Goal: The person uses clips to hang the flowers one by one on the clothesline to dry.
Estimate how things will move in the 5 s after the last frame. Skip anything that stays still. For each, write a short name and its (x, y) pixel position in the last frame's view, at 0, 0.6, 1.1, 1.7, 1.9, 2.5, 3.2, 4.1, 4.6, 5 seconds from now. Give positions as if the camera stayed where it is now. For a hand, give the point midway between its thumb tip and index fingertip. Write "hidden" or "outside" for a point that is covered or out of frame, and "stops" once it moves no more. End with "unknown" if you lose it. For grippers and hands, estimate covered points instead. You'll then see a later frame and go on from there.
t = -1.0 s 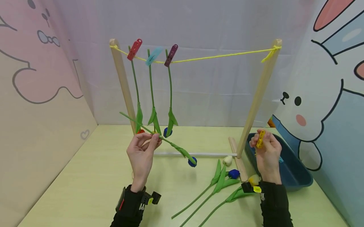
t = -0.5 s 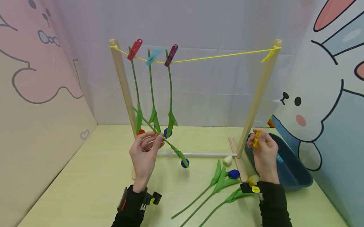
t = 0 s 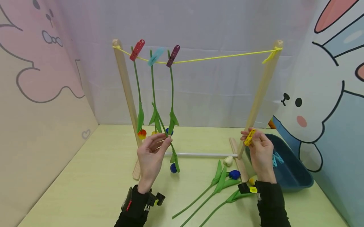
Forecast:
blue tulip: (167, 137) (175, 131) (183, 124) (189, 113) (190, 109) (190, 101) (190, 95) stops
yellow clothespin: (250, 137) (249, 135) (245, 127) (238, 112) (235, 104) (223, 83) (207, 58) (199, 54) (195, 55) (194, 56)
left hand: (168, 139) (176, 133) (183, 125) (189, 114) (189, 110) (188, 102) (190, 94) (190, 91) stops
right hand: (251, 130) (250, 128) (247, 121) (238, 105) (235, 98) (222, 74) (207, 45) (200, 42) (198, 43) (197, 43)

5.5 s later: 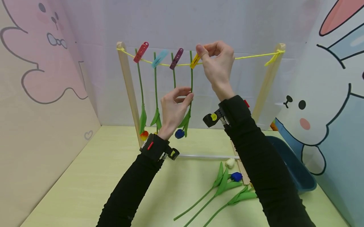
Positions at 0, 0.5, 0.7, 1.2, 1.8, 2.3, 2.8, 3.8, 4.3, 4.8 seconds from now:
left hand: (192, 92) (192, 91) (192, 92) (192, 92) (190, 99) (196, 122) (202, 158) (200, 185) stops
right hand: (198, 48) (198, 48) (198, 49) (198, 48) (204, 54) (223, 76) (248, 109) (273, 144) (263, 154) (261, 155)

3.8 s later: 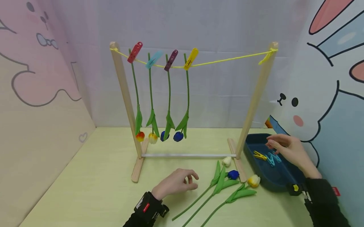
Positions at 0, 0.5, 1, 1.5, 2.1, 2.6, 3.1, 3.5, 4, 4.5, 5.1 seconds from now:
yellow clothespin: (260, 156) (260, 156) (260, 156) (256, 154) (256, 148) (266, 135) (256, 144) (257, 145) (257, 141) (257, 137) (268, 133)
white tulip: (208, 189) (208, 189) (208, 189) (208, 189) (208, 189) (208, 189) (208, 189) (207, 187) (207, 187) (203, 183) (195, 175)
left hand: (197, 184) (196, 185) (195, 184) (195, 185) (194, 184) (195, 188) (193, 202) (191, 204) (189, 202) (185, 194) (174, 180)
right hand: (267, 141) (258, 151) (256, 152) (257, 156) (254, 152) (265, 129) (255, 138) (256, 138) (259, 131) (256, 132) (267, 131)

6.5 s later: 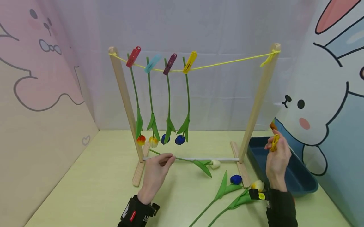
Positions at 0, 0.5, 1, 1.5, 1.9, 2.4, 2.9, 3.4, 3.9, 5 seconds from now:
yellow clothespin: (275, 143) (275, 143) (273, 143) (270, 140) (266, 132) (259, 121) (259, 114) (251, 98) (237, 74) (218, 55)
white tulip: (187, 160) (182, 159) (178, 159) (182, 154) (187, 146) (192, 135) (197, 125) (202, 116) (203, 110) (205, 100)
left hand: (175, 158) (171, 154) (165, 152) (176, 145) (186, 137) (194, 128) (201, 122) (206, 112) (205, 105) (208, 95)
right hand: (276, 133) (276, 134) (275, 134) (272, 132) (264, 127) (257, 120) (254, 108) (243, 93) (233, 72) (218, 47)

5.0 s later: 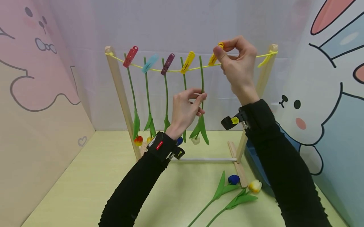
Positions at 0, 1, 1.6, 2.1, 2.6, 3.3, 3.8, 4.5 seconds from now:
yellow clothespin: (216, 55) (206, 61) stops
left hand: (206, 95) (205, 93) (205, 94) (198, 107) (195, 167) (198, 206) stops
right hand: (216, 48) (207, 54) (207, 54) (224, 61) (236, 127) (260, 149) (268, 160) (264, 168)

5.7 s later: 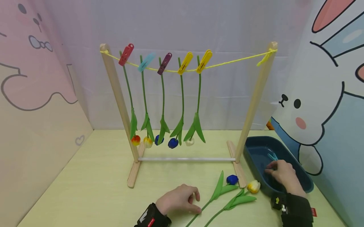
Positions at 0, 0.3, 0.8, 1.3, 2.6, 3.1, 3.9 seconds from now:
blue tulip: (211, 200) (211, 200) (207, 200) (203, 198) (192, 172) (191, 165) (184, 161)
light blue clothespin: (269, 159) (269, 158) (263, 153) hidden hidden hidden hidden
left hand: (199, 207) (199, 208) (195, 210) (191, 207) (182, 175) (185, 163) (174, 156)
right hand: (267, 169) (268, 158) (260, 148) (259, 144) (259, 146) stops

